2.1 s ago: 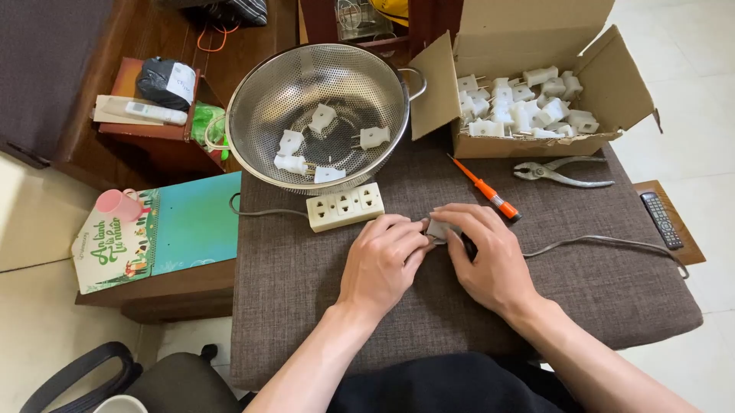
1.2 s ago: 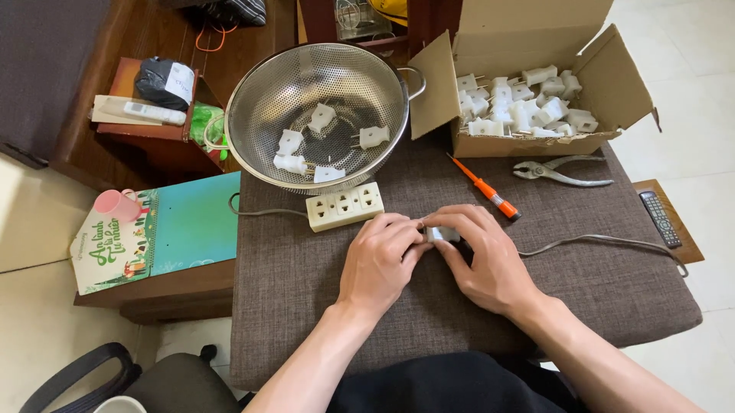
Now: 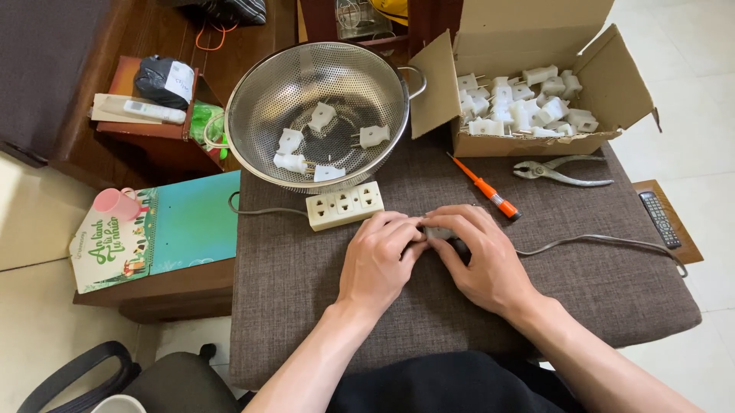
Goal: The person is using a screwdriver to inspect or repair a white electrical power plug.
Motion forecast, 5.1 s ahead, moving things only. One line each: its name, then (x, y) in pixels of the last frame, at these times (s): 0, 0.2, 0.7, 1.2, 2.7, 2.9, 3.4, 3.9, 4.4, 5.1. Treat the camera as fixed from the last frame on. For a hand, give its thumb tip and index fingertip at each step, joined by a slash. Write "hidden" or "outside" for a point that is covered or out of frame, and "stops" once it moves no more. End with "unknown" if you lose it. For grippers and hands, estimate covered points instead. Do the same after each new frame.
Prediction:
white two-pin plug: (438, 233) (437, 233) (438, 232) (438, 232) (436, 231) (436, 231) (439, 233) (452, 264) (457, 271) (442, 249)
left hand: (423, 241)/(417, 243) (424, 243)/(417, 243) (426, 243)/(419, 241) (422, 243)/(418, 239) (431, 245)/(428, 244) (433, 244)/(428, 243) (432, 242)/(437, 241) (443, 273)/(457, 260) (448, 278)/(448, 276) (439, 266)/(434, 260)
right hand: (432, 240)/(426, 223) (432, 238)/(426, 225) (433, 238)/(426, 225) (432, 239)/(427, 228) (453, 232)/(440, 222) (455, 241)/(445, 229) (465, 237)/(451, 231) (424, 222)/(417, 216) (390, 238)/(393, 237) (433, 213)/(437, 210)

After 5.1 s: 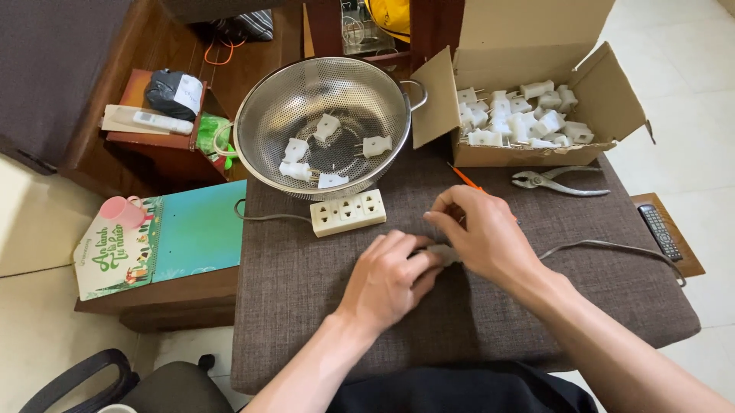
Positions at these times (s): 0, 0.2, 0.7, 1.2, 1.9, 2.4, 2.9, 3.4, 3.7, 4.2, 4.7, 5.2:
white two-pin plug: (442, 255) (433, 241) (429, 234) stops
gray power cord: (577, 243) (571, 240) (565, 238) stops
left hand: (439, 271)/(434, 265) (433, 254)/(428, 249) (427, 247)/(428, 242) (425, 248)/(428, 237) stops
right hand: (434, 220)/(437, 217) (438, 240)/(439, 231) (440, 236)/(438, 233) (444, 236)/(438, 231) (437, 235)/(437, 232) (437, 235)/(437, 229) (437, 239)/(438, 232) (436, 242)/(441, 238) (439, 237)/(439, 234) (437, 235)/(438, 231) stops

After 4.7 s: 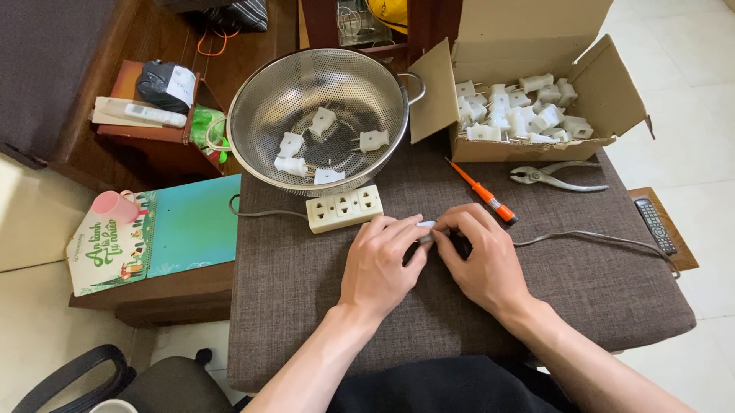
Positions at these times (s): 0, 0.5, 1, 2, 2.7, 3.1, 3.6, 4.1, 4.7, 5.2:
white two-pin plug: (426, 231) (426, 230) (426, 230) (428, 231) (430, 222) (410, 215) (406, 214) (416, 213) stops
gray power cord: (563, 233) (562, 232) (562, 233) (558, 226) (558, 228) (547, 251) (546, 254) (546, 249) stops
left hand: (426, 243)/(428, 234) (424, 242)/(430, 233) (425, 244)/(432, 234) (427, 229)/(424, 228) (440, 231)/(431, 217) (409, 213)/(416, 210) (407, 204)/(412, 214) (425, 215)/(419, 208) (432, 224)/(422, 207) (432, 221)/(421, 211)
right hand: (436, 232)/(439, 228) (440, 232)/(438, 224) (442, 231)/(439, 224) (433, 241)/(428, 224) (434, 233)/(435, 220) (451, 260)/(444, 242) (441, 236)/(435, 235) (456, 216)/(448, 201) (450, 218)/(444, 203) (444, 222)/(437, 212)

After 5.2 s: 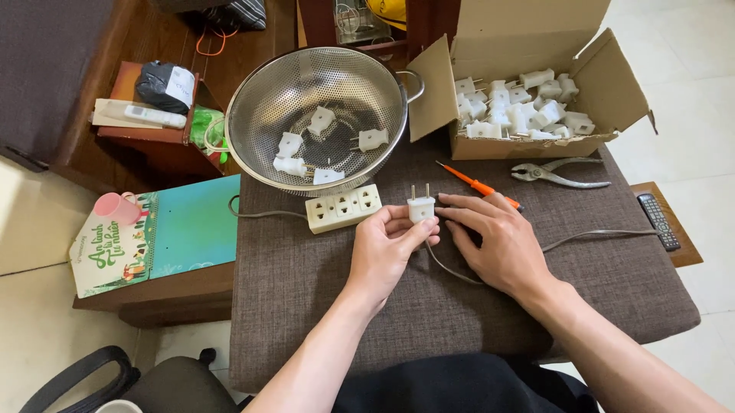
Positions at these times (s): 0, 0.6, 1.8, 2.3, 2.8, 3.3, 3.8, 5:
white two-pin plug: (421, 211) (418, 212) (421, 212) (436, 220) stops
left hand: (435, 221)/(424, 210) (434, 219)/(419, 216) (435, 220)/(421, 219) (440, 232)/(431, 227) (445, 235)/(437, 225) stops
right hand: (447, 222)/(441, 211) (479, 210)/(476, 196) (473, 216)/(469, 199) (453, 224)/(450, 207) (453, 221)/(450, 208) (448, 225)/(452, 209) (448, 224)/(448, 210) (454, 223)/(453, 207)

